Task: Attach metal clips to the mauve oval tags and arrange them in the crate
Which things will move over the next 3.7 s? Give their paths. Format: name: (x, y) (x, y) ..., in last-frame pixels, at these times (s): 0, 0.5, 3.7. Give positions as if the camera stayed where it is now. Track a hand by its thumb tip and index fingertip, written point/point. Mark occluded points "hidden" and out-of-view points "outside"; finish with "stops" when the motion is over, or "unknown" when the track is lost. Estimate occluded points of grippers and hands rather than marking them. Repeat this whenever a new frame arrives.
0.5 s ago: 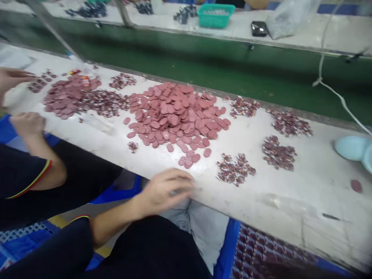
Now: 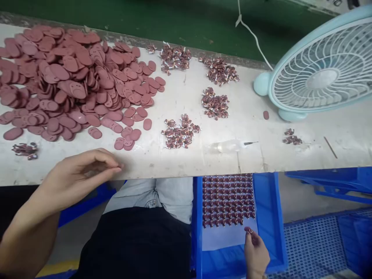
mauve oval tag: hidden (108, 173) (151, 179)
small metal clip: (249, 232) (251, 224) hidden
left hand: (120, 169)/(117, 169) (103, 174)/(112, 161) (143, 183)/(159, 172)
right hand: (247, 228)/(248, 230) (246, 220)/(247, 224) (190, 151)/(193, 143)

